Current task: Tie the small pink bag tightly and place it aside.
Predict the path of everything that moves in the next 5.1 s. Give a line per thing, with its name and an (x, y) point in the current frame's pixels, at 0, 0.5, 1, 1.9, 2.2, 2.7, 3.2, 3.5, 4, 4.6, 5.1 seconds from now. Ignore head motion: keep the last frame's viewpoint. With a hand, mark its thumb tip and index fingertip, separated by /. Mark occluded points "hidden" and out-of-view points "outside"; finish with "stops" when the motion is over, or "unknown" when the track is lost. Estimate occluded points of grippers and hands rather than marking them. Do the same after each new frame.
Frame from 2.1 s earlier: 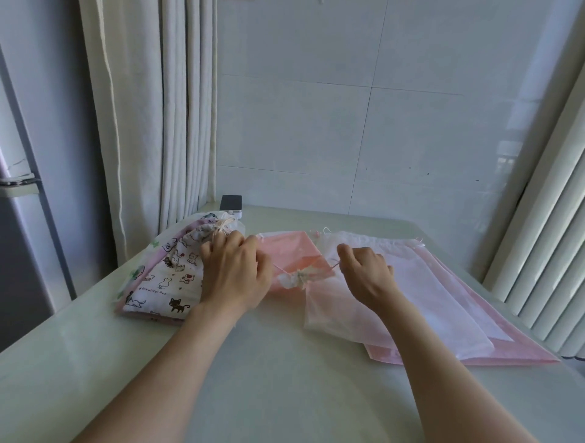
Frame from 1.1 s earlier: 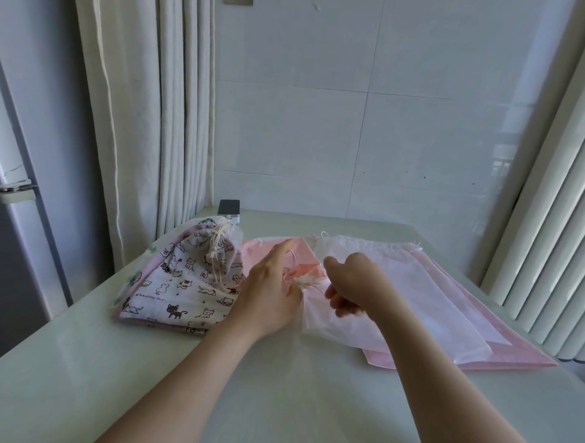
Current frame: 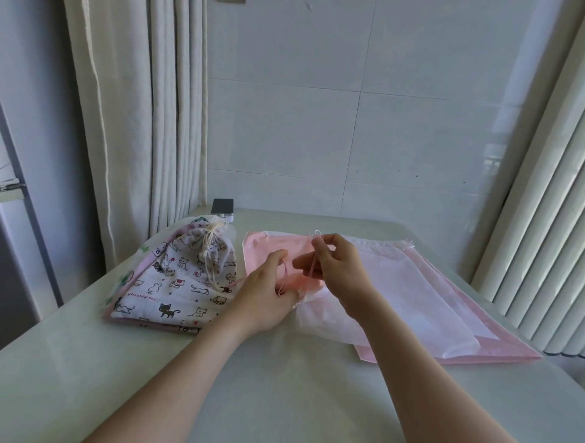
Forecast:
left hand: (296, 288)/(288, 250) (278, 277)/(280, 244) (296, 283)/(294, 235) (285, 268)/(294, 277) (301, 279)/(305, 284) (304, 274)/(309, 291) (294, 271)/(299, 285) (295, 273)/(295, 281) (293, 287)/(291, 289) (285, 278)/(290, 271) (271, 245)/(273, 261)
right hand: (318, 239)/(314, 248) (313, 272)/(308, 285) (300, 256)/(295, 261) (336, 252)/(323, 266) (336, 242)/(325, 249) (308, 253)/(301, 264) (306, 261)/(299, 265) (294, 278)/(288, 260) (286, 270)/(287, 272) (301, 267)/(292, 279) (311, 252)/(301, 260)

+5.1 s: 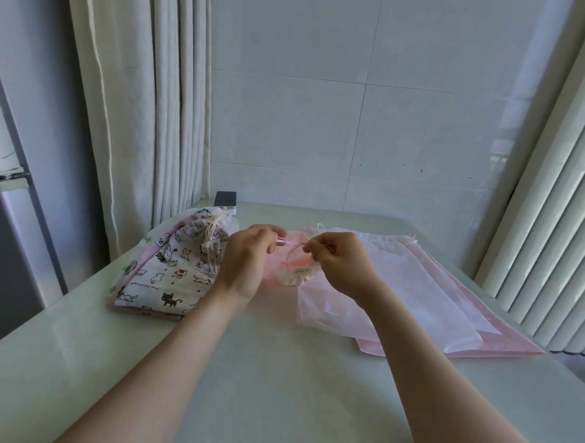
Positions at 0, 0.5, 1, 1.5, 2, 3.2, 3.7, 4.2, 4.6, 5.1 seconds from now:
small pink drawstring bag: (290, 256) (286, 259) (289, 250) (286, 246) (285, 247) (300, 250) (296, 242) (295, 246) (291, 248) (287, 249)
left hand: (274, 236)/(275, 252) (269, 228)/(260, 241) (287, 276)/(277, 277) (278, 272)/(277, 275) (268, 265)/(270, 268) (275, 236)/(278, 255) (281, 249)/(288, 265) (285, 252)/(284, 264) (293, 264)/(294, 271) (291, 278)/(291, 290)
right hand: (314, 244)/(304, 252) (313, 253)/(312, 266) (343, 257)/(333, 256) (304, 257)/(309, 263) (302, 258)/(308, 273) (290, 275)/(299, 284) (295, 255)/(284, 263) (292, 260)/(292, 263) (309, 261)/(307, 264) (308, 267)/(299, 264)

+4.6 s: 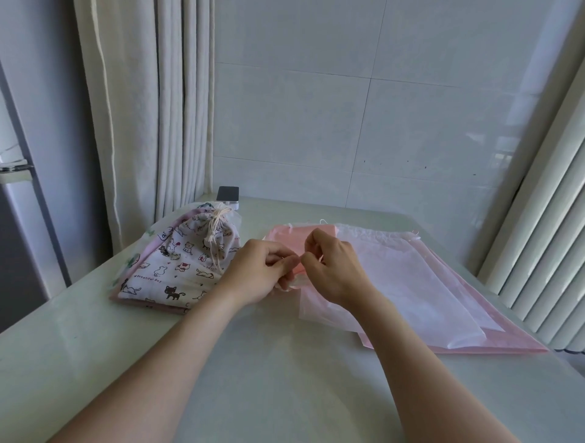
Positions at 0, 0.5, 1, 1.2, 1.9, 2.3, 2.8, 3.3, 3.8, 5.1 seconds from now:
left hand: (295, 258)/(297, 266) (294, 273)/(294, 284) (300, 275)/(300, 287) (300, 265)/(302, 275) (296, 245)/(301, 252) (288, 249)/(300, 258) (271, 257)/(266, 232) (294, 260)/(285, 255) (290, 254)/(294, 252) (258, 234)/(256, 248)
right hand: (312, 256)/(310, 258) (310, 261)/(302, 259) (342, 220)/(340, 204) (334, 239)/(327, 225) (296, 256)/(290, 245) (299, 250)/(289, 254) (292, 260)/(287, 262) (298, 261)/(295, 268) (301, 263)/(296, 273) (304, 269)/(299, 267)

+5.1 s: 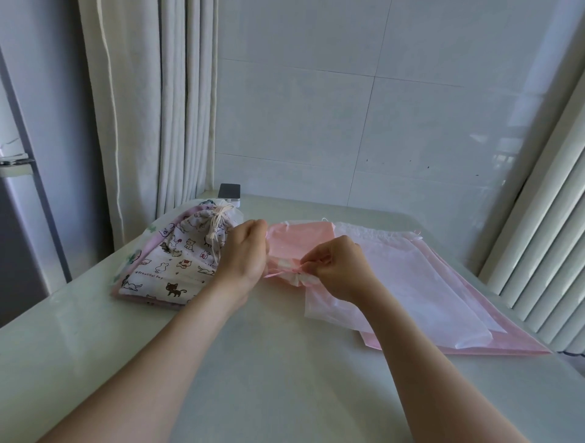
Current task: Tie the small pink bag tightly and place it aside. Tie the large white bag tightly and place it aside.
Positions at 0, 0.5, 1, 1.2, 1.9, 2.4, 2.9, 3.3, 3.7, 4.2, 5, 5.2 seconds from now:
small pink drawstring bag: (295, 246) (297, 246) (305, 227) (309, 222) (276, 222) (157, 264) (158, 262) (150, 270) stops
large translucent white drawstring bag: (397, 284) (397, 284) (397, 284) (397, 284) (397, 284) (397, 284) (397, 284) (397, 284) (397, 284) (387, 288) (324, 261) (322, 257)
left hand: (261, 231)/(258, 246) (276, 236)/(265, 253) (278, 263)/(276, 218) (288, 245)/(280, 225) (241, 188)/(207, 155) (208, 233)/(178, 209) (209, 245)/(177, 229) (270, 218)/(271, 219) (311, 261)/(308, 269) (324, 254)/(319, 263) (286, 221)/(291, 230) (287, 196)/(287, 222)
right hand: (306, 268)/(301, 266) (321, 260)/(310, 260) (348, 212)/(344, 211) (370, 204)/(362, 192) (323, 222)/(337, 198) (214, 255)/(216, 250) (228, 264)/(216, 256) (301, 248)/(290, 245) (345, 262)/(340, 256) (343, 260)/(336, 246) (356, 258)/(369, 253) (349, 255)/(359, 254)

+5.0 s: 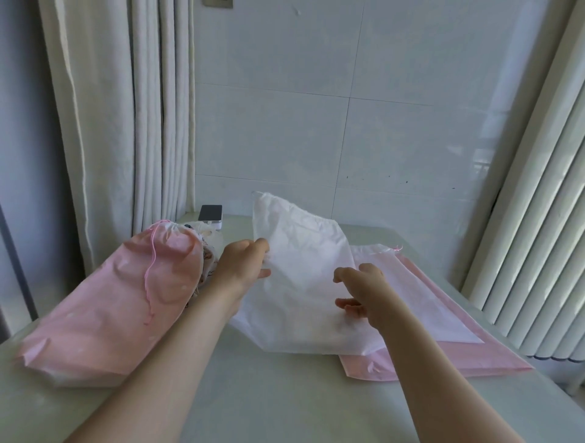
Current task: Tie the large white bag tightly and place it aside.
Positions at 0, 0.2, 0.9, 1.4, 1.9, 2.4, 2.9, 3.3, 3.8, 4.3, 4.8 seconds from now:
large translucent white drawstring bag: (306, 283) (303, 280) (305, 218) (300, 251) (311, 295) (313, 285) (306, 288) (307, 269) (289, 250) (291, 258) (292, 252)
left hand: (263, 247)/(269, 255) (262, 222)/(265, 247) (250, 185)/(248, 184) (227, 188)/(218, 205) (264, 263)/(246, 267) (262, 290)/(268, 250) (265, 293)/(249, 263) (272, 286)/(267, 251) (224, 260)/(235, 245) (211, 226)/(222, 223) (197, 228)/(209, 221)
right hand: (336, 281)/(350, 274) (329, 278)/(339, 276) (347, 231)/(339, 215) (344, 246)/(333, 255) (330, 280)/(354, 259) (369, 283)/(371, 267) (362, 282)/(369, 283) (364, 261)/(356, 259) (346, 235)/(354, 226) (368, 249)/(351, 259) (384, 263)/(381, 254)

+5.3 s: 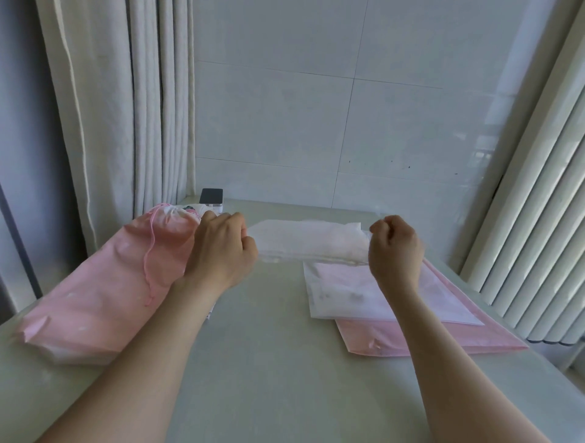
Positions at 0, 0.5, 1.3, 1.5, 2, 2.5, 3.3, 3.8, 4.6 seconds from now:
large translucent white drawstring bag: (306, 240) (300, 238) (302, 246) (300, 245) (299, 247) (303, 256) (296, 256) (302, 259) (302, 260)
left hand: (239, 236)/(238, 242) (227, 225)/(220, 235) (266, 240)/(250, 259) (255, 240)/(250, 256) (232, 227)/(231, 247) (254, 227)/(249, 236) (271, 221)/(277, 229) (298, 269)/(284, 229) (310, 262)/(297, 222)
right hand: (389, 229)/(377, 236) (393, 239)/(384, 230) (316, 248)/(327, 287) (323, 248)/(346, 266) (350, 239)/(363, 260) (352, 244)/(348, 246) (320, 235)/(309, 240) (326, 277)/(310, 278) (334, 230)/(330, 229)

